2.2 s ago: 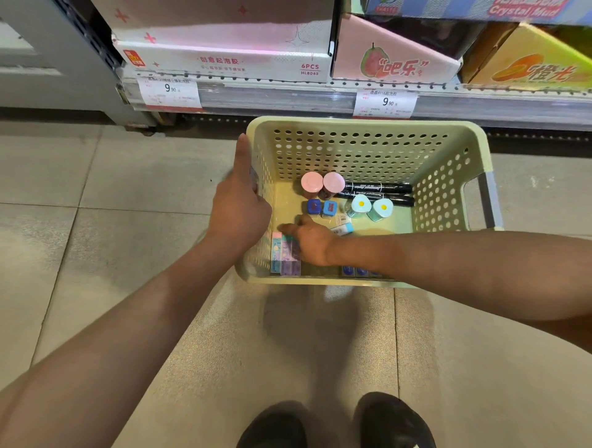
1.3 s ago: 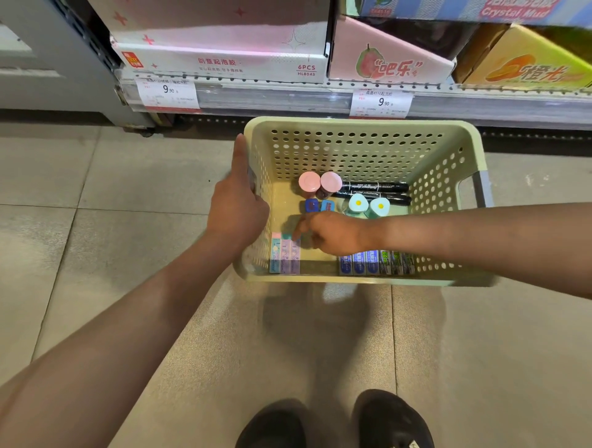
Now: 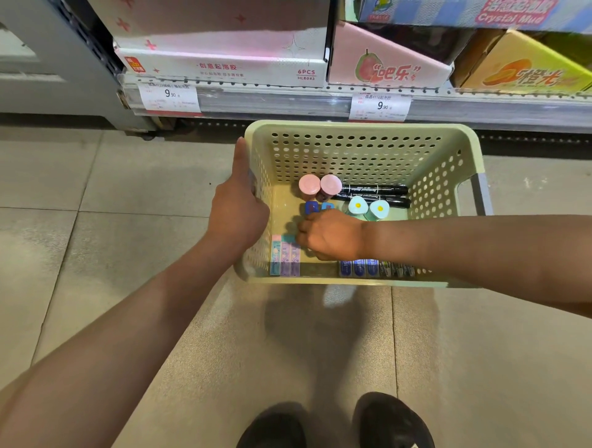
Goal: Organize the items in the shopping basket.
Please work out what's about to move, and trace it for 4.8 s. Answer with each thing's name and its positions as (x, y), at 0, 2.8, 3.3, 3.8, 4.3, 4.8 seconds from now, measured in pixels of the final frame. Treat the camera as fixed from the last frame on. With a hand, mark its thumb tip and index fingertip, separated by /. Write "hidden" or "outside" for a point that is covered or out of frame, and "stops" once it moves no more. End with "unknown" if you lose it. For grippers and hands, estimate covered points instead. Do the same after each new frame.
green perforated plastic basket: (364, 205) (364, 205) (364, 205) (358, 206) (353, 206) (350, 204)
left hand: (257, 191)/(236, 134) (258, 192)/(235, 133) (255, 194)/(239, 136) (254, 183)/(263, 170) (258, 221)/(268, 161) (252, 230)/(274, 174)
right hand: (320, 246)/(309, 235) (300, 247)/(301, 240) (306, 253)/(296, 241) (346, 213)/(328, 201) (459, 215)/(449, 161) (467, 237)/(481, 177)

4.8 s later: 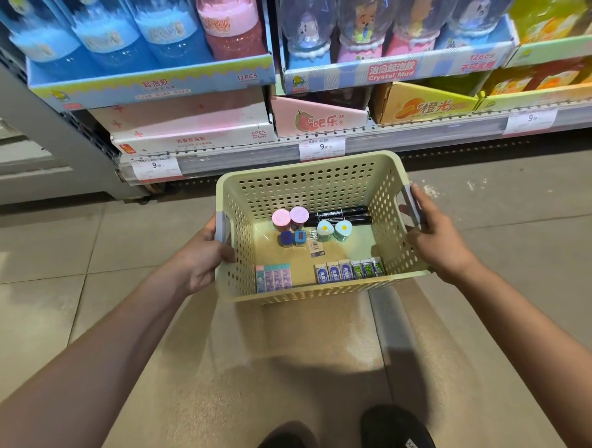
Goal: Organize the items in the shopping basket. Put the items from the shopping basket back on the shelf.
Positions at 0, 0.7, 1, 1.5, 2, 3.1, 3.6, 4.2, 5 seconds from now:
green perforated plastic basket: (318, 228) (309, 212) (305, 190) (293, 124) outside hidden hidden hidden hidden
pink and teal eraser: (286, 276) (270, 260) (253, 241) (200, 173) hidden hidden hidden hidden hidden
teal pencil sharpener with yellow dot: (342, 230) (338, 215) (338, 195) (346, 130) outside hidden hidden hidden hidden
teal pencil sharpener with yellow dot: (325, 230) (317, 215) (314, 194) (304, 130) outside hidden hidden hidden hidden
pair of black markers: (338, 216) (333, 201) (331, 178) (332, 106) outside hidden hidden hidden hidden
purple cup-shaped pencil sharpener: (299, 218) (289, 198) (282, 174) (258, 95) outside hidden hidden hidden hidden
left hand: (232, 261)/(244, 213) (217, 238)/(220, 173) (180, 217)/(188, 131) (62, 117)/(93, 8) unknown
right hand: (412, 237)/(411, 187) (416, 220)/(415, 167) (430, 195)/(429, 133) (501, 85)/outside unknown

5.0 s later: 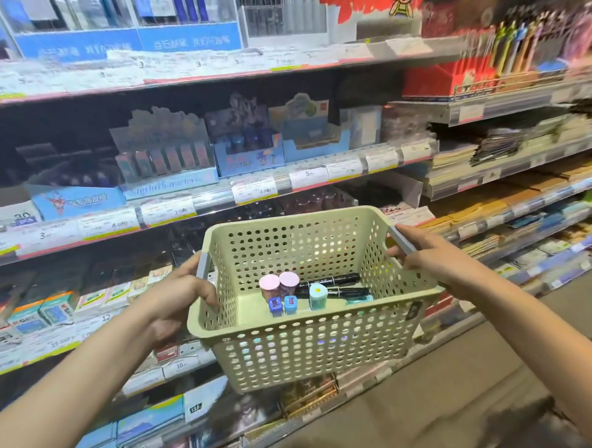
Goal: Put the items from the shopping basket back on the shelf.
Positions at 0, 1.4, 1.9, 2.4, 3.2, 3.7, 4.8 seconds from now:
green perforated plastic basket: (307, 294) (367, 257) (366, 253) (361, 250) (358, 242) (356, 238) (354, 237)
teal pencil sharpener with yellow dot: (360, 300) (409, 249) (384, 266) (374, 251) (356, 225) (329, 148) (306, 140)
teal pencil sharpener with yellow dot: (318, 297) (373, 254) (371, 251) (364, 250) (361, 243) (361, 238) (358, 236)
pair of black markers: (333, 286) (372, 247) (371, 245) (364, 245) (371, 235) (369, 230) (367, 229)
purple cup-shaped pencil sharpener: (289, 284) (347, 250) (345, 247) (338, 244) (336, 236) (335, 232) (333, 230)
left hand: (210, 309)/(233, 260) (303, 284)/(298, 238) (299, 281)/(296, 237) (283, 275)/(291, 229) (289, 260)/(286, 221) (286, 256)/(286, 216) (283, 256)/(286, 213)
right hand: (405, 264)/(388, 225) (389, 262)/(376, 253) (384, 269)/(365, 257) (376, 261)/(364, 255) (364, 228)/(358, 221) (335, 146)/(325, 142) (311, 141)/(300, 133)

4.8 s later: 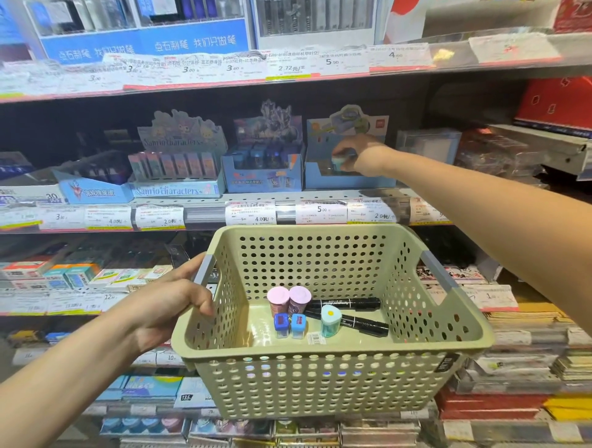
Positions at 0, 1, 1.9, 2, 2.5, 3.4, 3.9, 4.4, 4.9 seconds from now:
green perforated plastic basket: (326, 319) (327, 326) (337, 330) (336, 330) (338, 331) (338, 323) (335, 329) (334, 344) (333, 366)
teal pencil sharpener with yellow dot: (330, 320) (330, 327) (342, 332) (338, 323) (344, 204) (362, 164) stops
pair of black markers: (348, 313) (348, 319) (369, 333) (361, 327) (357, 326) (361, 317) (356, 322) (353, 339) (348, 363)
purple cup-shaped pencil sharpener: (299, 299) (297, 307) (307, 310) (307, 310) (309, 310) (312, 303) (306, 309) (302, 321) (300, 336)
left hand: (212, 318)/(244, 261) (199, 328)/(243, 269) (213, 325)/(253, 270) (212, 325)/(252, 270) (213, 324)/(254, 269) (221, 332)/(256, 266) (215, 334)/(250, 270) (210, 336)/(248, 277) (209, 345)/(251, 289)
right hand: (343, 166)/(334, 154) (336, 223)/(328, 227) (344, 333)/(328, 319) (340, 323)/(327, 308) (347, 198)/(340, 191) (362, 164)/(354, 153) (368, 163)/(362, 157) (360, 171)/(344, 157) (358, 350)/(363, 337)

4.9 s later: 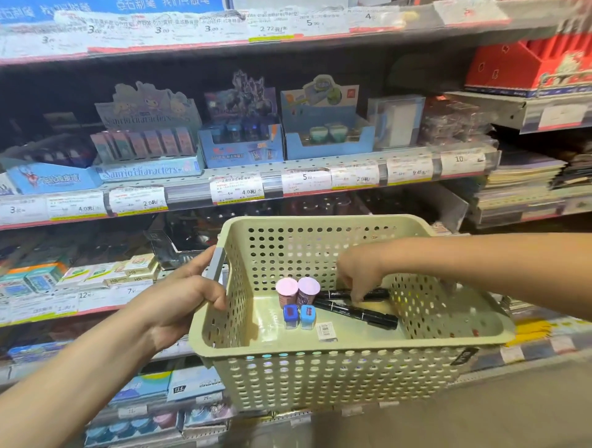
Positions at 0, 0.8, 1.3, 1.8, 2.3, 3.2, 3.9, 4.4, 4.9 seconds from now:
green perforated plastic basket: (342, 311) (370, 309) (381, 293) (386, 286) (389, 285) (408, 287) stops
pair of black markers: (355, 306) (375, 309) (379, 300) (386, 295) (405, 288) (427, 233) (461, 198) hidden hidden
purple cup-shaped pencil sharpener: (308, 291) (333, 291) (348, 277) (352, 272) (355, 269) (381, 270) (386, 272) stops
left hand: (221, 312)/(254, 254) (252, 311)/(282, 254) (275, 304)/(296, 246) (275, 296)/(296, 240) (281, 293)/(304, 239) (313, 297)/(326, 241) (325, 306)/(333, 248) (322, 309)/(335, 250) (324, 310)/(325, 246)
right hand: (354, 302)/(357, 291) (385, 313)/(381, 299) (393, 306)/(388, 295) (401, 299)/(400, 293) (409, 299)/(418, 296) (421, 247)/(419, 249) (437, 200)/(441, 202) unknown

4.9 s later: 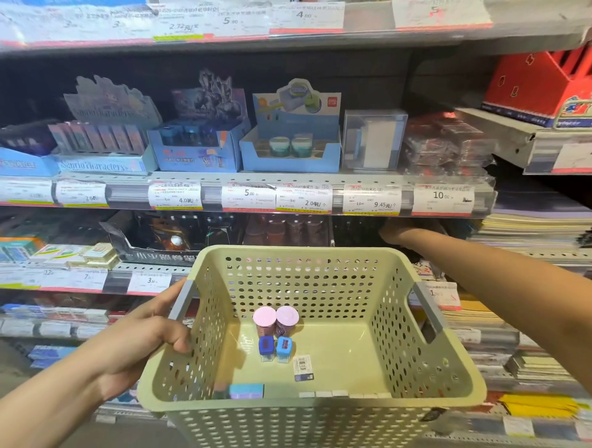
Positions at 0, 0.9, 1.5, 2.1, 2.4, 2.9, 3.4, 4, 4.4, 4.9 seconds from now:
green perforated plastic basket: (309, 349) (301, 347) (285, 348) (261, 343) (247, 364) (213, 393) (214, 401) (233, 388) (245, 384) (248, 372)
pink and teal eraser: (257, 391) (247, 389) (224, 387) (195, 377) (174, 396) (136, 422) (136, 429) (156, 420) (170, 418) (177, 409)
purple cup-shaped pencil sharpener: (287, 321) (277, 318) (260, 319) (237, 314) (221, 329) (239, 343) (234, 349) (246, 343) (253, 343) (254, 317)
left hand: (180, 358)/(222, 279) (168, 357)/(217, 287) (150, 348)/(206, 280) (126, 332)/(185, 263) (110, 348)/(177, 276) (85, 369)/(154, 307) (85, 375)/(154, 309) (106, 368)/(167, 302) (117, 368)/(178, 303) (126, 365)/(180, 300)
right hand: (384, 219)/(386, 215) (388, 243)/(394, 248) (393, 226)/(390, 216) (323, 279)/(314, 268) (279, 312)/(266, 297) (255, 342)/(245, 318) (245, 342)/(237, 323) (258, 343)/(256, 322) (253, 341)/(261, 322) (257, 321)/(256, 302)

